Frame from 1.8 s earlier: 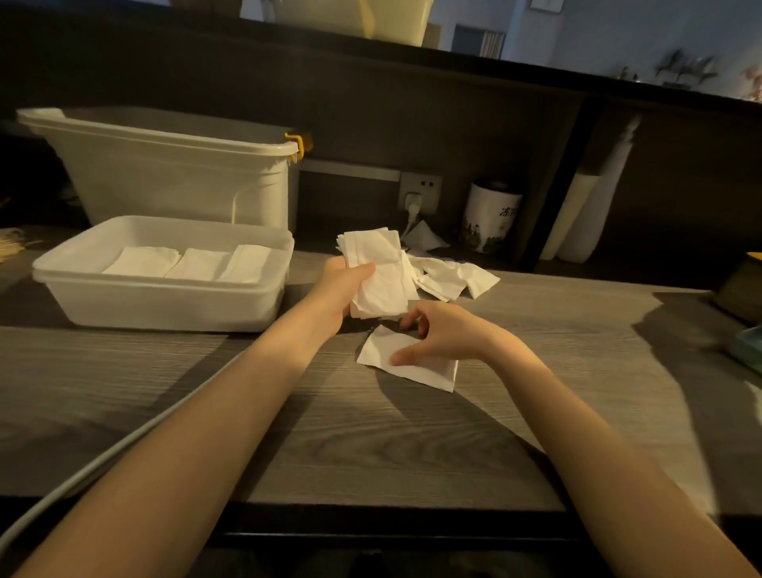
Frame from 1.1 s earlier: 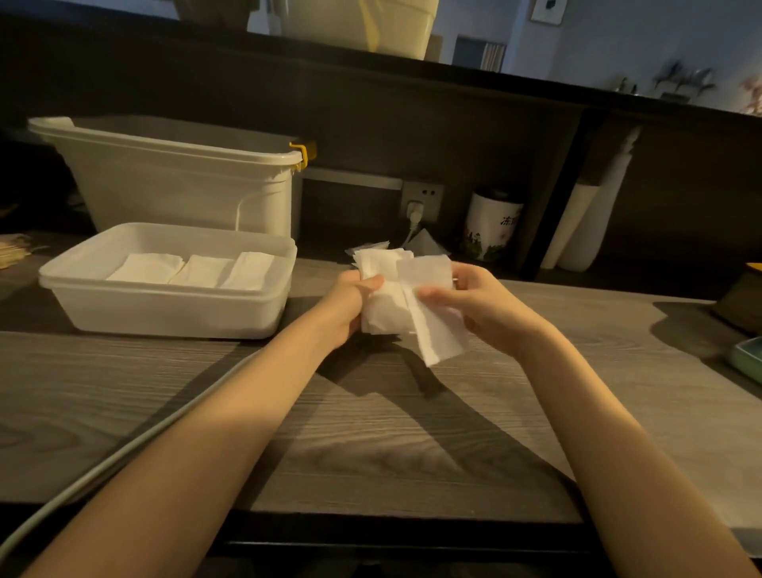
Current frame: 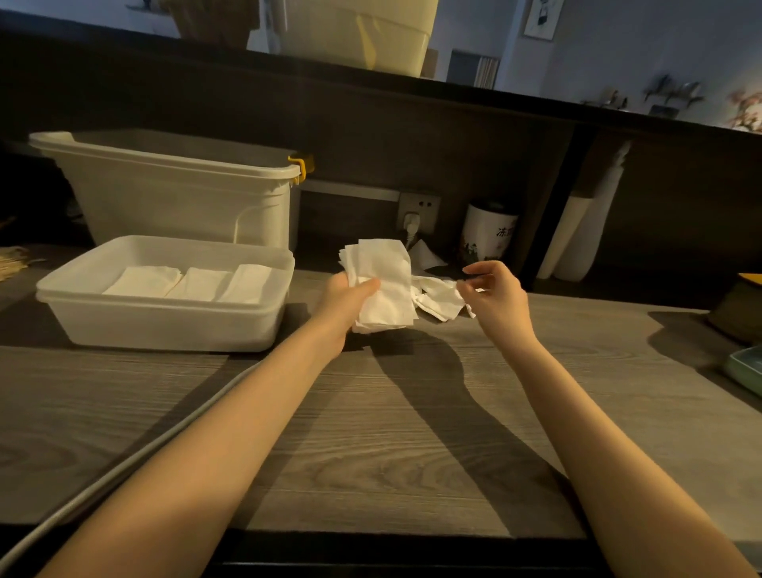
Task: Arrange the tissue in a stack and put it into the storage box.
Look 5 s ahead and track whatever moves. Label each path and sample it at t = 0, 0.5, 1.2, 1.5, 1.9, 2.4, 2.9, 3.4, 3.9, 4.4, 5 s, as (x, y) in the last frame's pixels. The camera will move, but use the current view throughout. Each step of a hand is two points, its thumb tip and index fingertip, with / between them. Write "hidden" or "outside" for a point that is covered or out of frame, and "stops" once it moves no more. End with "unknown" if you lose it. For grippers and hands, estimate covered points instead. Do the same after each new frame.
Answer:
stack of white tissues: (381, 284) (378, 288) (372, 288) (358, 270) (385, 292) (376, 281) (385, 285) (387, 291) (388, 300) (387, 303) (402, 303)
bunch of loose white tissues: (443, 297) (441, 293) (449, 279) (447, 267) (422, 276) (414, 281) (443, 274) (470, 269) (456, 301) (423, 316) (449, 335)
left hand: (378, 278)/(365, 270) (373, 280)/(360, 273) (367, 278)/(355, 272) (355, 263)/(340, 258) (377, 256)/(399, 274) (399, 271)/(389, 278) (402, 284)/(392, 282) (396, 290)/(383, 289) (389, 296)/(377, 294) (391, 301)/(375, 296) (390, 265)/(403, 280)
right hand: (460, 279)/(468, 265) (436, 302)/(463, 279) (459, 271)/(480, 254) (459, 262)/(473, 249) (439, 274)/(466, 243) (424, 272)/(423, 264) (475, 258)/(468, 257) (491, 258)/(507, 234) (438, 291)/(439, 254) (421, 311)/(409, 297) (420, 296)/(432, 273)

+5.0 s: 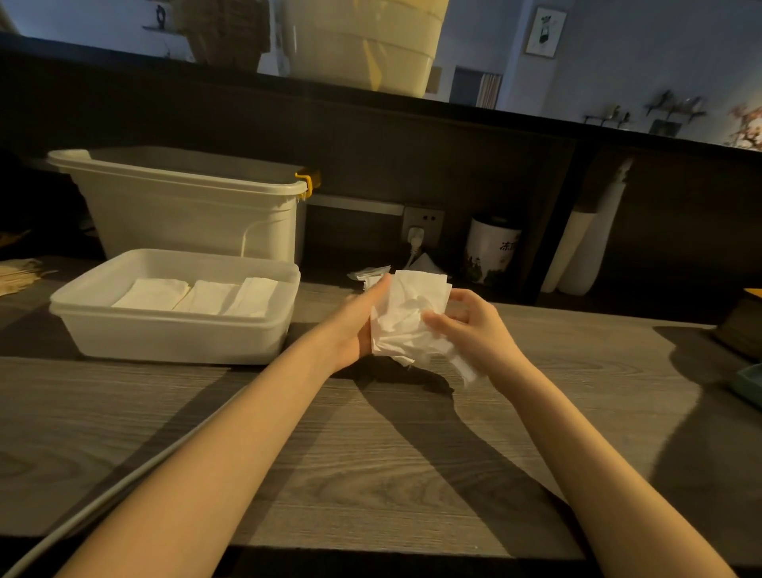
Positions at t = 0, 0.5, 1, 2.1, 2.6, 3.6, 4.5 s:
stack of white tissues: (406, 317) (396, 306) (398, 307) (409, 320) (410, 320) (412, 325) (409, 328)
bunch of loose white tissues: (452, 352) (459, 351) (466, 349) (469, 342) (473, 347) (480, 337) (472, 356)
left hand: (394, 280)/(406, 294) (391, 297)/(383, 291) (391, 298)/(384, 290) (410, 308)/(406, 301) (413, 317)/(405, 296) (409, 311)/(409, 305) (404, 297)/(405, 299)
right hand: (423, 310)/(436, 288) (430, 297)/(419, 329) (440, 289)/(424, 319) (456, 287)/(465, 278) (445, 296)/(448, 300) (470, 280)/(464, 280) (445, 303)/(438, 312)

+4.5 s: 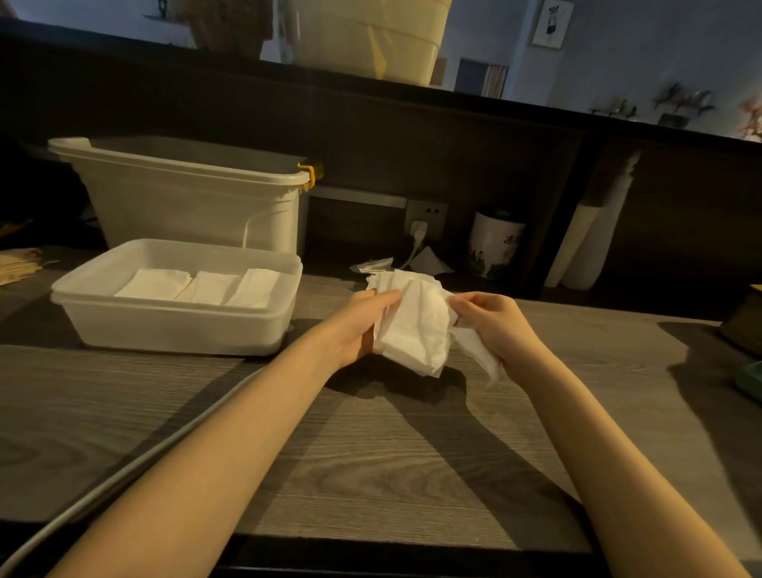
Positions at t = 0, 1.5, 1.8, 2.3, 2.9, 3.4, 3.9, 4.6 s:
stack of white tissues: (412, 321) (397, 310) (413, 321) (436, 320) (407, 293) (415, 319) (430, 324) (366, 249)
bunch of loose white tissues: (475, 349) (471, 326) (443, 320) hidden hidden hidden hidden hidden
left hand: (406, 290)/(408, 291) (395, 298)/(383, 288) (412, 299)/(405, 287) (429, 291)/(440, 303) (406, 282)/(395, 281) (411, 338)/(398, 282) (427, 342)/(418, 315) (365, 215)/(361, 221)
right hand: (448, 296)/(441, 305) (457, 284)/(452, 271) (446, 286)/(454, 256) (437, 298)/(463, 257) (421, 310)/(439, 289) (405, 335)/(442, 288) (442, 292)/(468, 270) (391, 203)/(389, 193)

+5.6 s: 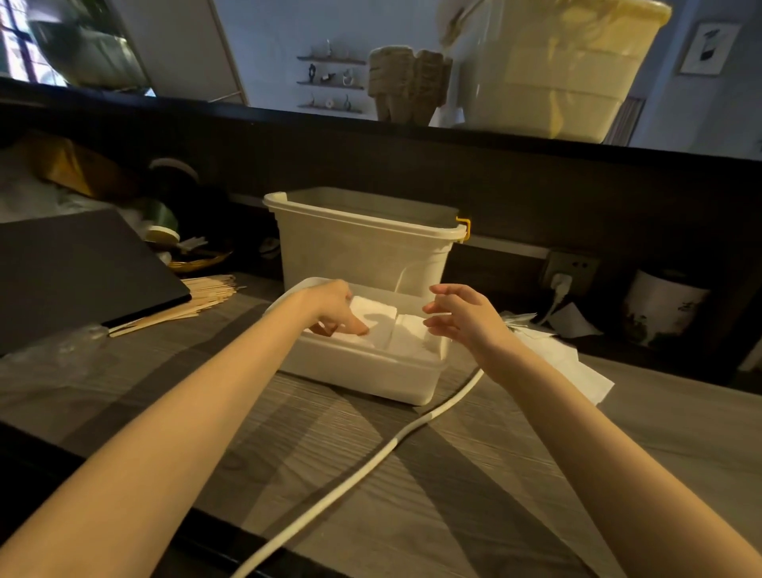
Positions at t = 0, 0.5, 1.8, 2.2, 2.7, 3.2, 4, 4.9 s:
thin stack of white tissues: (583, 380) (583, 380) (546, 386) (550, 388) (547, 366) (567, 384) (576, 386) (518, 346)
folded white tissue: hidden hidden (567, 379) (575, 372) (609, 363) (591, 380) (576, 378) hidden
left hand: (367, 329)/(353, 303) (375, 328)/(365, 282) (538, 390)/(509, 378) (534, 386)/(521, 380) (534, 342)/(526, 345) (555, 354)/(559, 357) (571, 373)/(561, 357) (503, 327)/(496, 321)
right hand: (434, 294)/(426, 287) (441, 295)/(430, 288) (575, 395)/(575, 386) (604, 367)/(602, 358) (647, 339)/(619, 337) (613, 341)/(609, 336) (581, 366)/(607, 333) (555, 368)/(577, 358)

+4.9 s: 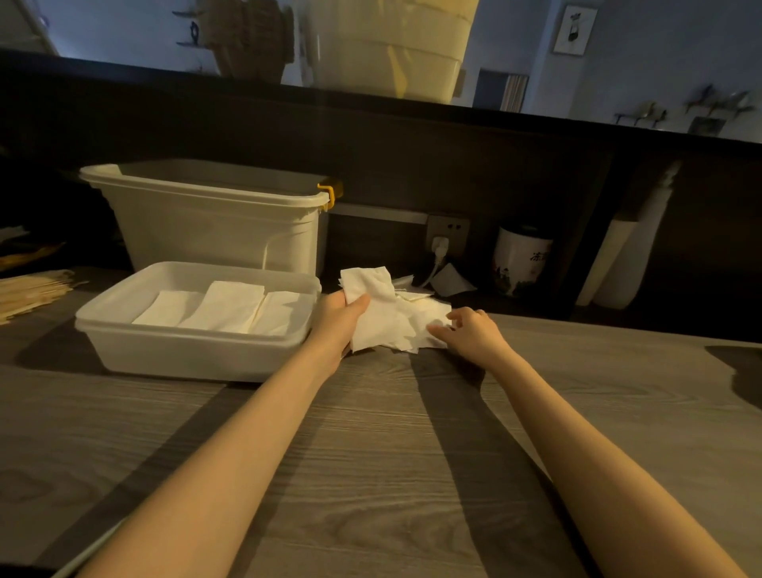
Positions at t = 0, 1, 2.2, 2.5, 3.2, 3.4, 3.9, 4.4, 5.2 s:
folded white tissue: (429, 322) (426, 311) (384, 303) hidden hidden hidden hidden hidden hidden
folded white tissue: hidden hidden (413, 326) (405, 330) (414, 295) (419, 260) (385, 305) hidden hidden
crumpled white tissues: hidden hidden (427, 306) (427, 306) (427, 306) (427, 306) (417, 302) (411, 299) (393, 286)
left hand: (368, 293)/(366, 288) (359, 290)/(361, 293) (380, 292)/(373, 284) (362, 291)/(355, 279) (359, 288)/(362, 289) (355, 287)/(360, 293) (369, 276)/(380, 286) (351, 290)/(353, 289) (352, 292)/(351, 290)
right hand: (426, 325)/(448, 313) (446, 291)/(443, 289) (405, 269)/(406, 263) (397, 327)/(423, 311) (432, 270)/(435, 272) (440, 231)/(440, 228) (390, 272)/(394, 258) (425, 300)/(430, 285) (395, 291)/(404, 274)

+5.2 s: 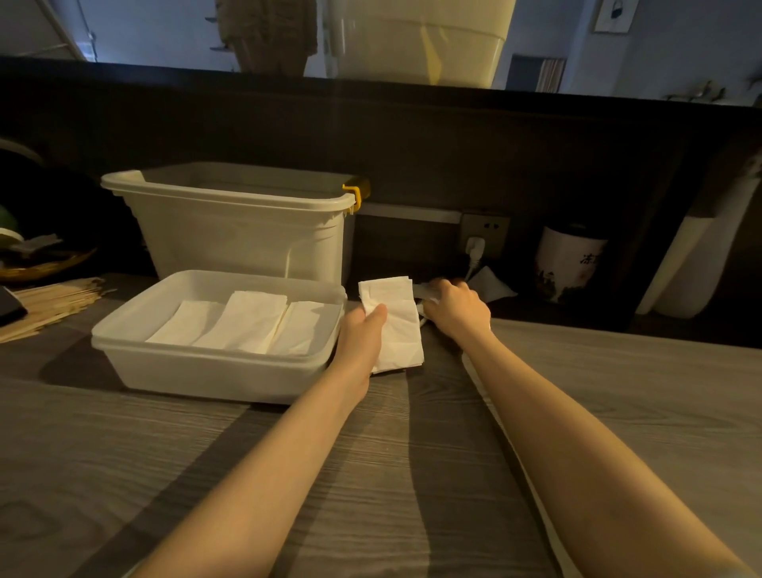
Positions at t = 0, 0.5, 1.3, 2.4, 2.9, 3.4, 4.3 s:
thin stack of white tissues: (393, 324) (395, 324) (441, 349) (455, 346) (435, 334) (430, 336) (431, 343)
crumpled white tissues: (426, 298) (454, 322) (484, 359) (514, 334) (474, 361) (477, 373) (518, 378)
left hand: (380, 303)/(379, 300) (384, 304)/(382, 302) (435, 315)/(448, 318) (440, 331)/(444, 325) (443, 318)/(431, 314) (435, 324)/(429, 317) (438, 324)/(431, 323)
right hand: (427, 298)/(436, 280) (468, 285)/(461, 287) (503, 318)/(490, 313) (512, 315)/(521, 301) (470, 336)/(460, 322) (472, 351)/(467, 314) (528, 299)/(518, 302)

